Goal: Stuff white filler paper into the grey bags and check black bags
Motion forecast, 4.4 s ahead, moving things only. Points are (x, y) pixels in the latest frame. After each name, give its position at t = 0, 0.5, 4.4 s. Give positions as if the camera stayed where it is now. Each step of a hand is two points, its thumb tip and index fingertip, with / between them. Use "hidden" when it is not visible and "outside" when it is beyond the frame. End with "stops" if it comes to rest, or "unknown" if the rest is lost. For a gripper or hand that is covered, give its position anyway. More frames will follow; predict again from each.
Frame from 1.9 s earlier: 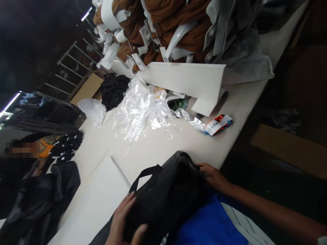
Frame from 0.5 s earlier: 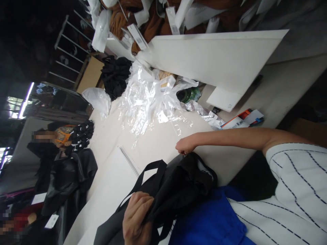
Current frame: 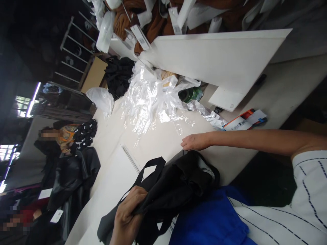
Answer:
black bag with grey trim: (163, 194) (172, 201) (169, 195)
left hand: (149, 208)/(150, 208) (172, 181)/(178, 164) (139, 197)/(138, 193)
right hand: (188, 150)/(191, 152) (191, 151)/(194, 154) (218, 172)/(212, 171)

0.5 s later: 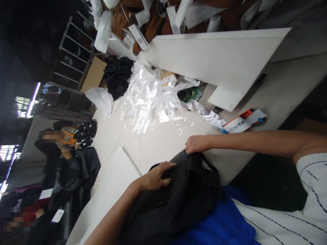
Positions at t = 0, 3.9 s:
left hand: (171, 181)/(177, 164) (138, 198)/(137, 193)
right hand: (191, 151)/(193, 154) (217, 172)/(212, 171)

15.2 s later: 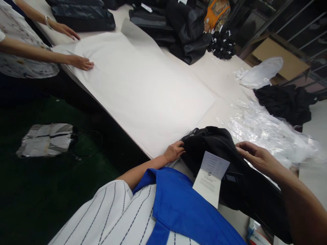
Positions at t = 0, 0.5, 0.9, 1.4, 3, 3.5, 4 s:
black bag with grey trim: (232, 174) (231, 172) (236, 181) (237, 187) hidden (238, 170) (286, 217)
left hand: (184, 152)/(184, 152) (187, 156)/(185, 159) (182, 147)/(181, 148) (183, 146)/(184, 147) (169, 91)/(170, 85) (193, 146)/(199, 148) (206, 143)/(204, 145)
right hand: (240, 149)/(234, 148) (213, 134)/(217, 130) (210, 141)/(213, 139) (216, 160)/(218, 157) unknown

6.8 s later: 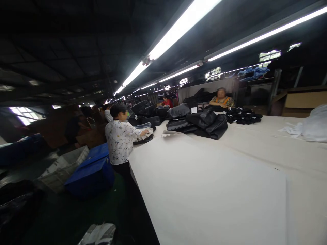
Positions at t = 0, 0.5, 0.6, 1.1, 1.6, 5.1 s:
black bag with white tag: (208, 122) (208, 122) (208, 122) (208, 122) (208, 122) outside

